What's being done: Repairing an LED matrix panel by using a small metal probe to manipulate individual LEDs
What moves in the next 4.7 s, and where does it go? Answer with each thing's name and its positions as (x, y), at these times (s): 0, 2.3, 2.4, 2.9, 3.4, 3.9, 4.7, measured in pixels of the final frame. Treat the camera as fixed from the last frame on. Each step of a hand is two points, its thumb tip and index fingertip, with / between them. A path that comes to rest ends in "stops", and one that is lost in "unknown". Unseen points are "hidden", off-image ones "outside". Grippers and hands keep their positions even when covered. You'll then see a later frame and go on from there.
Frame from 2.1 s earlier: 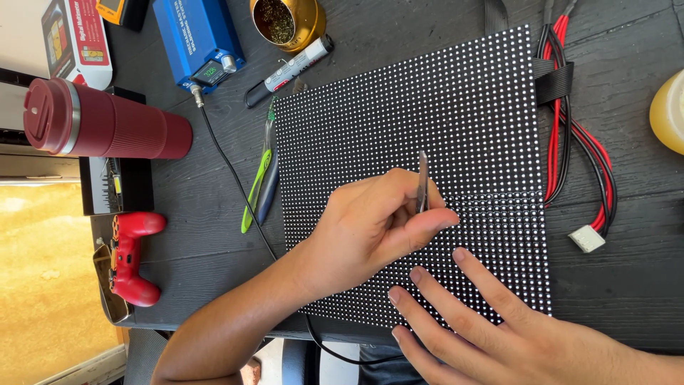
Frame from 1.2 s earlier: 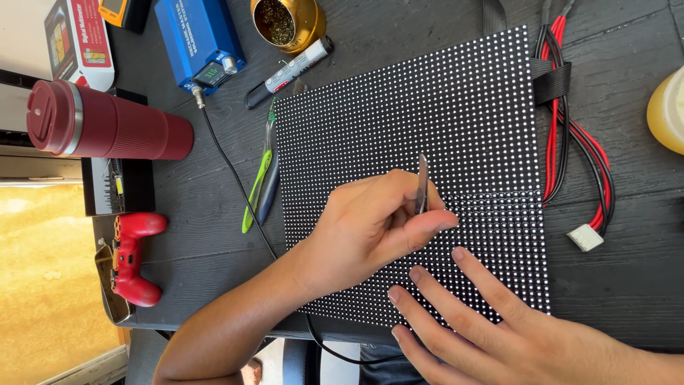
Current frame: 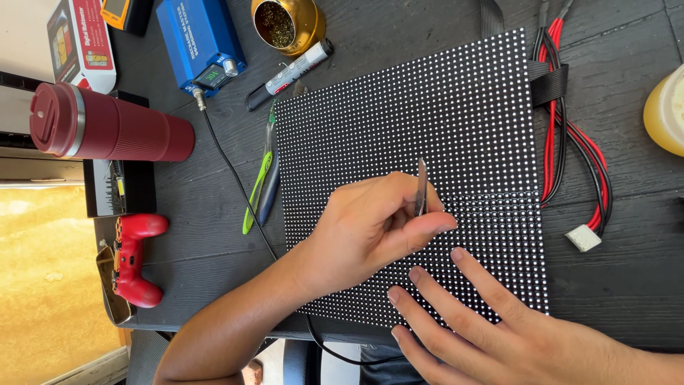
silver metal tweezers: (421, 196) hidden hidden hidden (253, 340) (352, 196) (386, 206)
right hand: (440, 348)/(398, 329) outside/(404, 359) outside/(403, 360) outside/(402, 361) (437, 381)/(397, 349) (425, 352)/(387, 329) (440, 336)/(398, 319)

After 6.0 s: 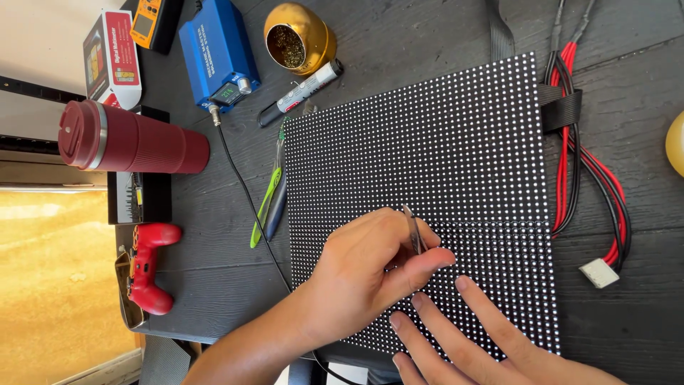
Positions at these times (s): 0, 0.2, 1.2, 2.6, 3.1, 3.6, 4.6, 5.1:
left hand: (443, 264)/(419, 256) (447, 264)/(414, 260) (450, 264)/(421, 259) (453, 263)/(434, 253) (452, 264)/(433, 253) (450, 262)/(434, 253) (452, 264)/(431, 255) (453, 264)/(437, 249)

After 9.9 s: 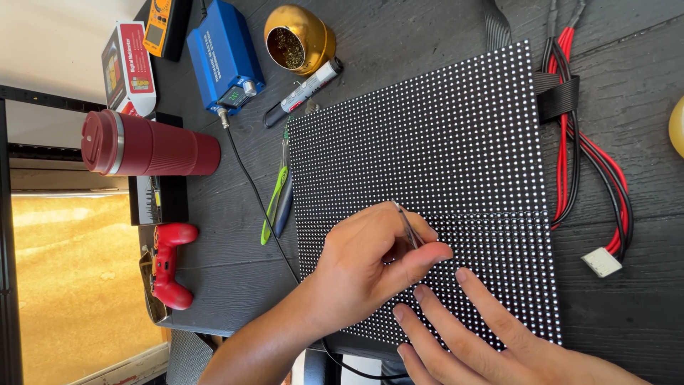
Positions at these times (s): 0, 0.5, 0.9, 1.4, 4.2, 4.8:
silver metal tweezers: (409, 229) (408, 228) (409, 229) (387, 216) (252, 253) (297, 225)
left hand: (444, 258)/(423, 249) (444, 256)/(427, 246) (443, 257)/(429, 247) (427, 242)/(415, 232) (282, 280)/(296, 260) (323, 254)/(318, 216)

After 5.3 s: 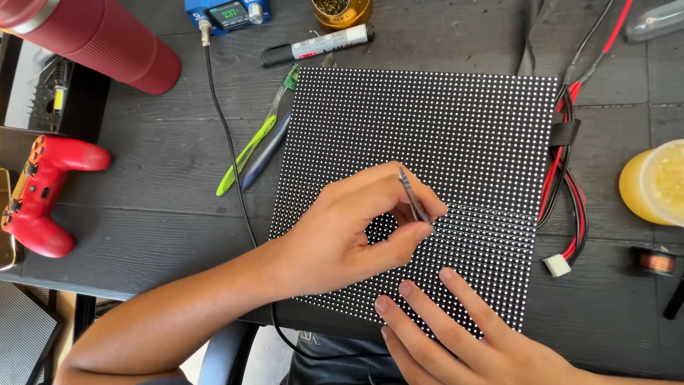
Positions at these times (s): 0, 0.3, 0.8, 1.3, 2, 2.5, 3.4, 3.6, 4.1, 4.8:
silver metal tweezers: (415, 200) (428, 212) (455, 220) (461, 222) (462, 225) (460, 225) (460, 223) (461, 224) (459, 220) (419, 212)
left hand: (426, 228)/(434, 218) (432, 233)/(437, 224) (451, 235)/(484, 201) (458, 236)/(494, 203) (460, 240)/(492, 207) (458, 236)/(491, 206) (457, 235)/(492, 206) (458, 236)/(491, 207) (458, 234)/(486, 205) (433, 229)/(436, 228)
right hand: (409, 345)/(390, 325) (408, 344)/(392, 321) (421, 350)/(407, 320) (427, 354)/(416, 323) (427, 354)/(415, 323) (428, 356)/(416, 324) (426, 361)/(415, 327) (426, 360)/(415, 326) (425, 360)/(414, 327) (415, 354)/(399, 327)

